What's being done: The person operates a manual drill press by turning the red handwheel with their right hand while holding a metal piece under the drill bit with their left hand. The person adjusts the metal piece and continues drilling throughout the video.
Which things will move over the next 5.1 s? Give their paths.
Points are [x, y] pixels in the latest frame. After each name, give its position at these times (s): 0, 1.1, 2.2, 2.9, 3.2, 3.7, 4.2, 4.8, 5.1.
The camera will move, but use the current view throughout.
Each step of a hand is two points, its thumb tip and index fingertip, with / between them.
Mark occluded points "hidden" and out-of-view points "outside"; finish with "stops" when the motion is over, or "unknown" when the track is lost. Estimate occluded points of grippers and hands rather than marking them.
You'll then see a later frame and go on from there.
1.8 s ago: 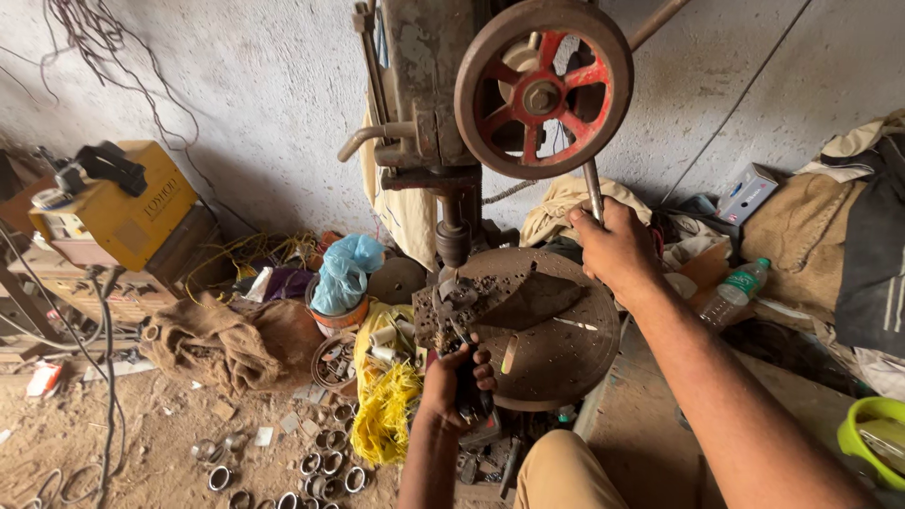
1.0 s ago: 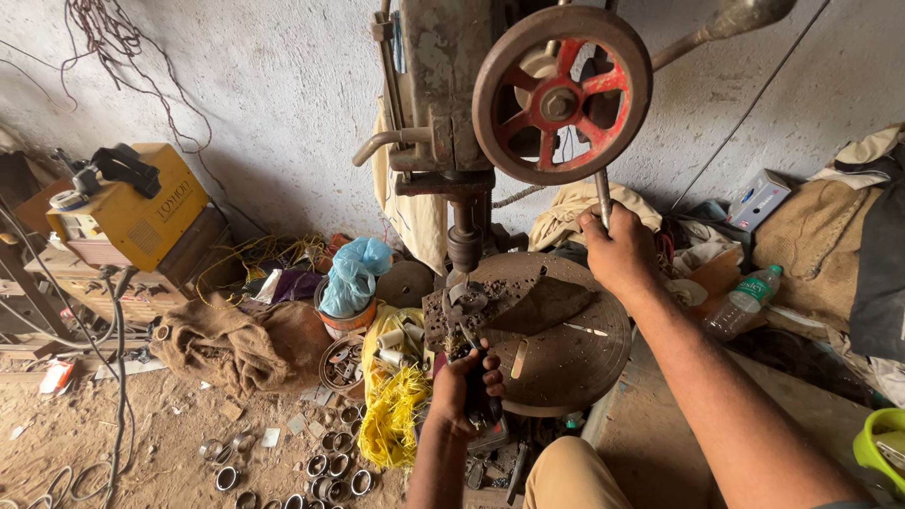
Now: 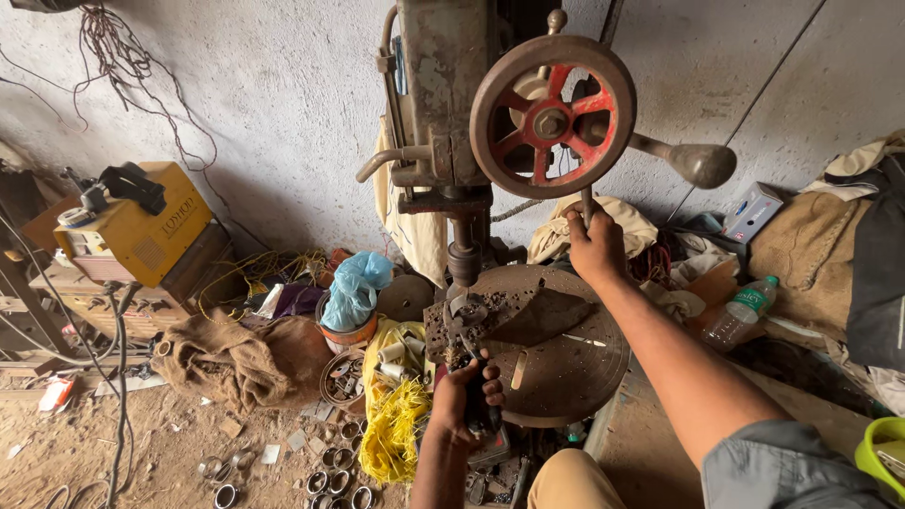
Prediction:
pliers with dark wrapped handles: [468, 362] [468, 365] [460, 363] [451, 356] [460, 358] [483, 364] [493, 358] [494, 355] [494, 350]
spoked drill press feed lever with knobs: [587, 202] [622, 183] [638, 154] stops
left hand: [477, 356]/[488, 350] [477, 360]/[486, 356] [476, 361]/[488, 356] [469, 372]/[471, 373] [470, 391]/[449, 376] [517, 388]/[483, 366] [502, 360]/[518, 367] [493, 353]/[514, 353] [496, 351]/[516, 351]
right hand: [563, 200]/[565, 202] [664, 202]/[661, 193] [723, 100]/[715, 95] [694, 105]/[687, 104] [694, 102]/[687, 100] [692, 104]/[684, 103] [692, 102]/[685, 101] [664, 108]/[662, 125] [658, 124]/[651, 141]

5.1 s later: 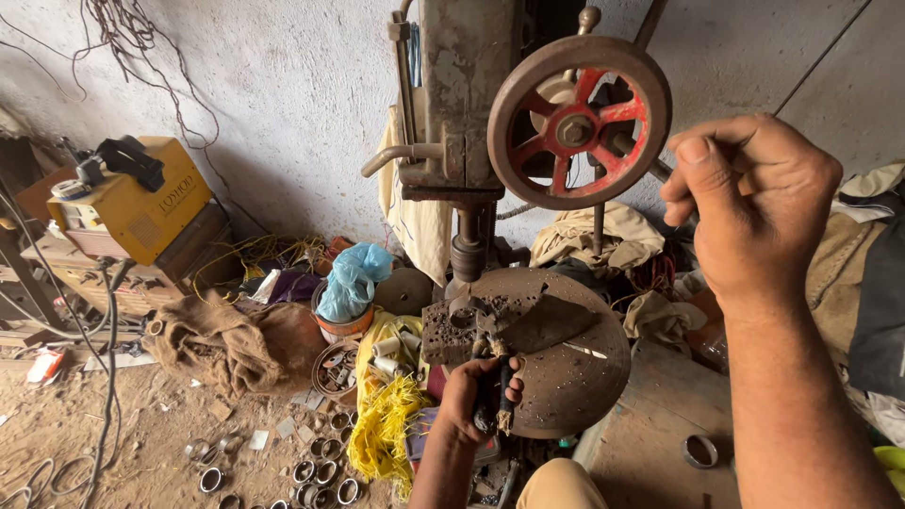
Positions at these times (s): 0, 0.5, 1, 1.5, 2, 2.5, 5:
spoked drill press feed lever with knobs: [660, 171] [665, 176] [668, 177] [671, 177] [673, 177] [657, 217] [674, 21]
right hand: [692, 139]/[682, 155] [700, 131]/[687, 162] [708, 133]/[695, 161] [723, 137]/[713, 170] [733, 145]/[724, 170] [743, 218]/[714, 237] [630, 98]/[623, 111]

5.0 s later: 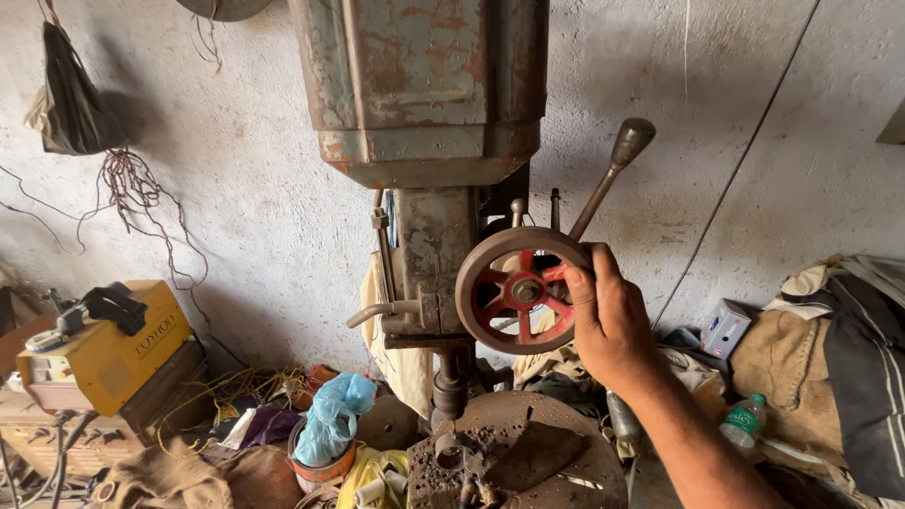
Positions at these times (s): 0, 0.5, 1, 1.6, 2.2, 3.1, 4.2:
spoked drill press feed lever with knobs: [594, 201] [594, 201] [594, 201] [602, 351] [626, 271] [603, 349] [601, 361]
right hand: [572, 262]/[569, 267] [574, 266]/[569, 268] [593, 318]/[600, 279] [644, 369]/[624, 382] [725, 245]/[700, 254] [663, 375]/[655, 416] [623, 409]/[620, 409]

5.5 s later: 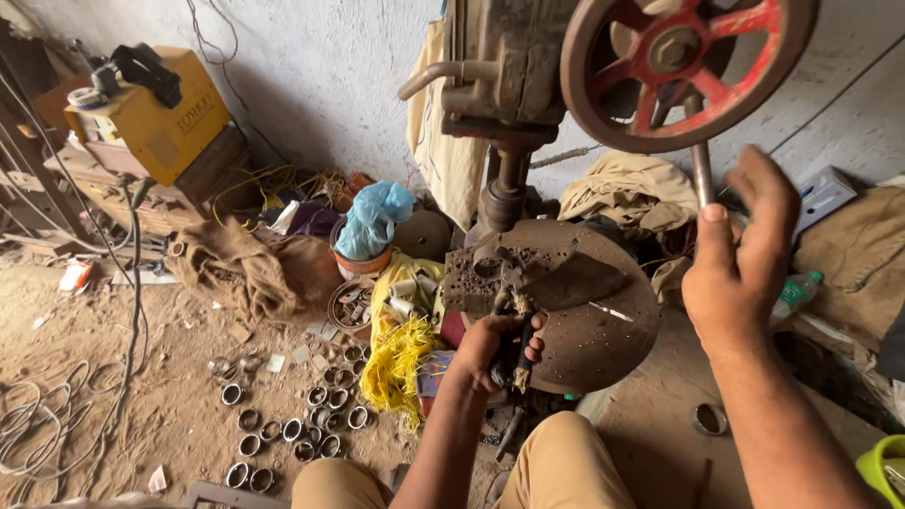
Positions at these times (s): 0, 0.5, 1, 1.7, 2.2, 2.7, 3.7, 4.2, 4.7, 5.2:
spoked drill press feed lever with knobs: [703, 173] [824, 74] [801, 110] [779, 128] [732, 183] [702, 178] [695, 184] [759, 166] [712, 177] [696, 171]
left hand: [524, 311]/[539, 315] [524, 317]/[537, 321] [525, 316]/[541, 321] [524, 319]/[538, 325] [519, 327]/[533, 329] [521, 325]/[534, 330] [521, 331]/[535, 337] stops
right hand: [718, 213]/[746, 173] outside/[883, 34] outside/[878, 63] outside/[844, 100] [734, 157]/[768, 117] [682, 202]/[670, 192] [661, 214]/[660, 203] [771, 150]/[770, 169] [724, 152]/[713, 168] [676, 188]/[668, 194]

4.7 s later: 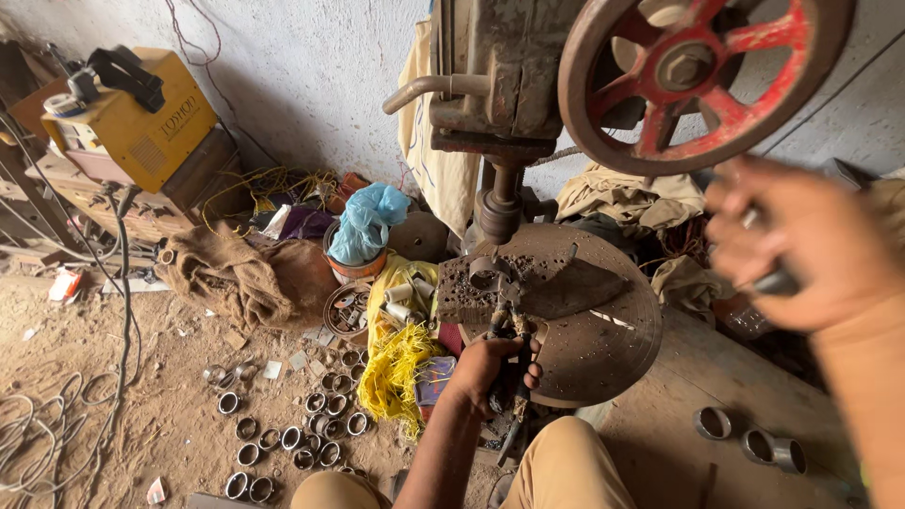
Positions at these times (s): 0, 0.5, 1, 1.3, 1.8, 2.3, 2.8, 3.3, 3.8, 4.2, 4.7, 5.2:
spoked drill press feed lever with knobs: [714, 188] [696, 178] [775, 168] [756, 173] [817, 135] [761, 179] [702, 179] [705, 182] [709, 199] [709, 194] [698, 207] [694, 200]
right hand: [727, 161]/[716, 178] [676, 196]/[667, 202] [776, 145]/[771, 155] [758, 153]/[761, 166] [818, 97]/[808, 123] [744, 158]/[741, 176] [684, 194]/[671, 210] [677, 202]/[676, 217] [663, 211]/[703, 165] [653, 224]/[700, 173] [658, 217]/[679, 220] [652, 214]/[675, 216]

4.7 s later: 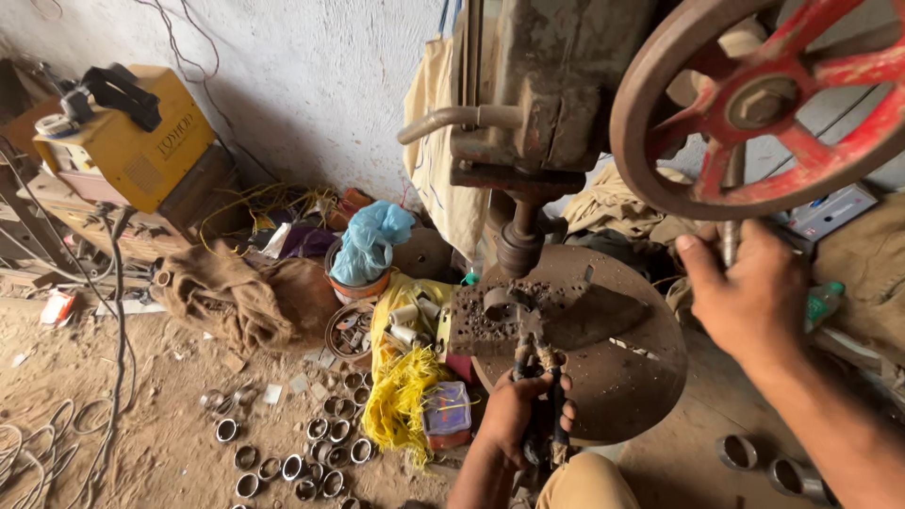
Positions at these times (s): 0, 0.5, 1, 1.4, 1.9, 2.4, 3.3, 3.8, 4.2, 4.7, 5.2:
spoked drill press feed lever with knobs: [730, 233] [726, 227] [724, 218] [723, 210] [721, 206] [722, 207] [723, 208] [725, 207] [728, 209] [716, 221] [719, 206]
left hand: [546, 374]/[556, 376] [542, 369]/[558, 375] [537, 361]/[560, 355] [542, 360]/[555, 348] [542, 369]/[552, 355] [540, 371]/[553, 355] [541, 370]/[554, 371] [538, 371]/[547, 359] stops
right hand: [687, 244]/[708, 246] [681, 241]/[705, 243] [680, 231]/[694, 242] [676, 229]/[693, 237] [675, 232]/[691, 238] [676, 230]/[690, 236] stops

